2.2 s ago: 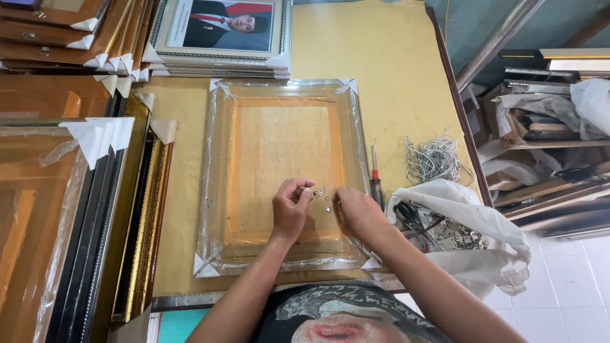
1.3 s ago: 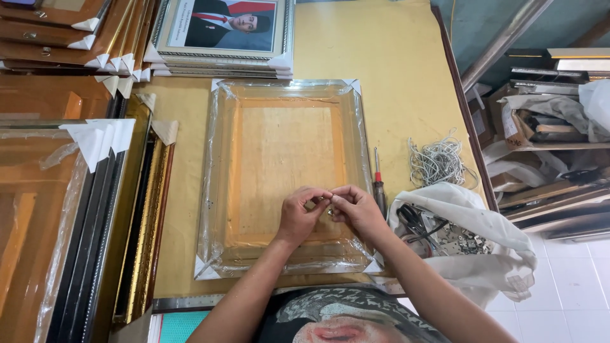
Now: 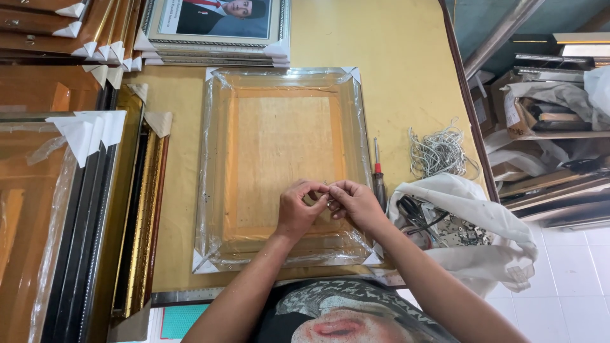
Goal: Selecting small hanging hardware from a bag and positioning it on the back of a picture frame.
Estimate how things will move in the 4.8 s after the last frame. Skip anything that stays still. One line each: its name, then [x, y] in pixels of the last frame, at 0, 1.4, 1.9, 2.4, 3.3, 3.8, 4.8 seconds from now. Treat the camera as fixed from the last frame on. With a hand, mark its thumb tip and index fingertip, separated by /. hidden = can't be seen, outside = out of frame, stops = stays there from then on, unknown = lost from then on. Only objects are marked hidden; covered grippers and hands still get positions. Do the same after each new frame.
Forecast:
left hand: [328, 196]/[327, 190] [321, 183]/[322, 181] [327, 179]/[328, 181] [329, 181]/[332, 183] [329, 191]/[327, 189] stops
right hand: [331, 189]/[328, 190] [338, 184]/[334, 182] [339, 185]/[336, 181] [342, 184]/[337, 181] [333, 193]/[330, 188] stops

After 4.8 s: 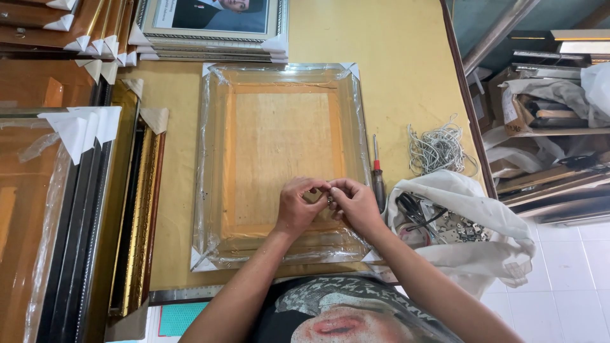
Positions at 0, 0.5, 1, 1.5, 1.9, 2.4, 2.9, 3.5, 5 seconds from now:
small metal ring hanger: [329, 190] [331, 193] [327, 190] [327, 191] [325, 190] [325, 192] [322, 188] [315, 189] [324, 188]
left hand: [330, 193]/[329, 188] [332, 197]/[332, 193] [328, 193]/[328, 189] [330, 192]/[328, 189] [326, 193]/[326, 189] [323, 193]/[324, 188] [316, 193]/[316, 189] [311, 190]/[310, 188] [322, 190]/[326, 187]
right hand: [332, 190]/[327, 187] [333, 193]/[327, 193] [329, 189]/[326, 188] [330, 193]/[327, 190] [329, 192]/[326, 189] [332, 194]/[325, 189] [330, 191]/[325, 184] [327, 206]/[327, 203] [327, 188]/[326, 186]

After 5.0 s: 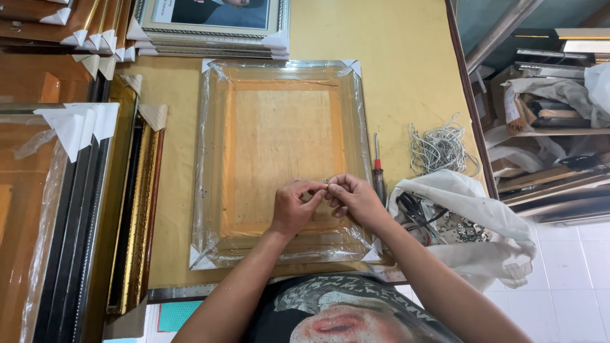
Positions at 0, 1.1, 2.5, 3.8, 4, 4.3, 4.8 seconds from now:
left hand: [322, 190]/[326, 186] [319, 190]/[319, 189] [308, 184]/[310, 182] [323, 187]/[324, 186] [327, 190]/[327, 188] [327, 191]/[326, 184] [329, 191]/[327, 190]
right hand: [328, 187]/[327, 186] [327, 194]/[321, 190] [327, 187]/[328, 185] [342, 183]/[341, 173] [339, 190]/[338, 179] [337, 193]/[335, 185] [338, 195]/[335, 186]

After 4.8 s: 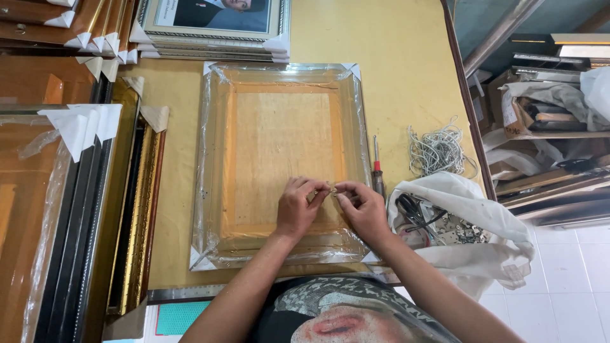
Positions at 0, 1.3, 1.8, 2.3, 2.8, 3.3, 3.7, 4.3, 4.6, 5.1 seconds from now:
small metal ring hanger: [333, 190] [333, 193] [333, 193] [334, 194] [330, 192] [314, 185] [314, 185] [335, 186] stops
left hand: [329, 192]/[327, 190] [330, 195]/[328, 194] [332, 195]/[328, 195] [331, 194]/[329, 198] [327, 196]/[325, 195] [307, 185]/[307, 185] [310, 184]/[309, 184] [329, 187]/[330, 189] [329, 183]/[328, 188] [327, 181]/[328, 185]
right hand: [338, 196]/[335, 187] [337, 197]/[338, 191] [336, 197]/[337, 195] [338, 196]/[340, 196] [333, 198]/[334, 193] [327, 191]/[332, 184] [324, 191]/[330, 190] [354, 181]/[349, 171] [352, 182]/[341, 173] [349, 186]/[340, 177]

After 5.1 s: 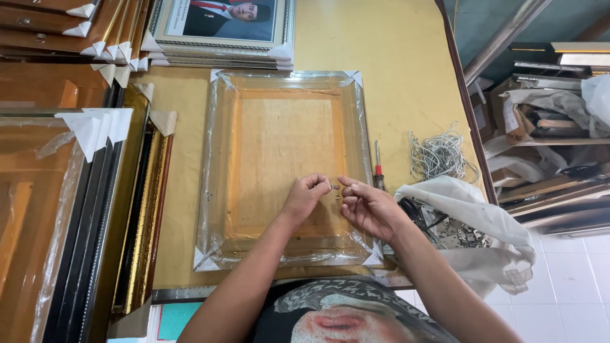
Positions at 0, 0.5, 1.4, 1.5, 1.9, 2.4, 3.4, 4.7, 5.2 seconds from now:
small metal ring hanger: [335, 187] [335, 186] [335, 184] [335, 185] [335, 188] [332, 193] [340, 196] stops
left hand: [330, 183]/[331, 188] [331, 186]/[332, 187] [328, 186]/[330, 188] [329, 184]/[330, 188] [330, 187]/[331, 190] [328, 190]/[329, 192] [333, 194]/[333, 195] [347, 205]/[340, 195] [338, 196]/[336, 193]
right hand: [351, 188]/[343, 180] [354, 188]/[346, 183] [348, 188]/[345, 183] [344, 190]/[341, 184] [341, 190]/[342, 180] [333, 197]/[331, 189] [351, 191]/[341, 190] [344, 197]/[342, 196] [343, 196]/[340, 197]

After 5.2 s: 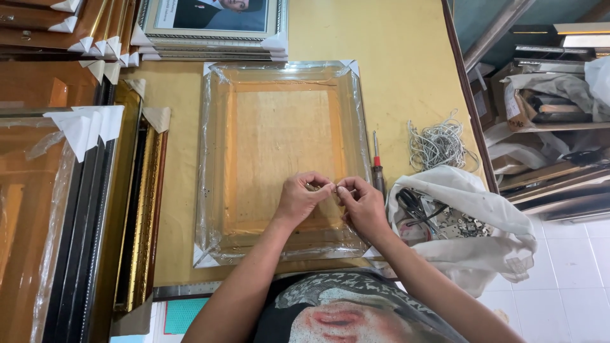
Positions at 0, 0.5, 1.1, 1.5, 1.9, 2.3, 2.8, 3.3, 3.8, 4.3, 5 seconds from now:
white bag of hardware: [461, 222] [461, 222] [461, 222] [464, 229] [467, 231] [485, 227] [463, 227] [467, 228] [471, 230] [479, 229] [479, 229]
small metal ring hanger: [336, 189] [341, 185] [333, 183] [348, 196] [325, 180] [318, 179] [331, 186] [336, 186] [334, 184] [314, 180] [314, 180]
small dark screw: hidden hidden hidden hidden hidden hidden hidden hidden hidden [374, 191] [358, 192]
left hand: [334, 189]/[333, 186] [337, 187]/[339, 183] [333, 183]/[332, 180] [351, 197]/[357, 194] [331, 180]/[330, 177] [316, 176]/[316, 173] [339, 186]/[344, 182] [345, 187]/[348, 183] [342, 187]/[345, 182] [360, 197]/[359, 187] [354, 199]/[353, 193]
right hand: [340, 189]/[337, 190] [344, 187]/[343, 187] [370, 177]/[364, 173] [468, 198]/[465, 220] [463, 215]/[460, 225] [393, 193]/[391, 197] [500, 211]/[498, 219] [484, 227]/[484, 233] [460, 215]/[473, 232] [378, 196]/[375, 191] [362, 197]/[360, 188]

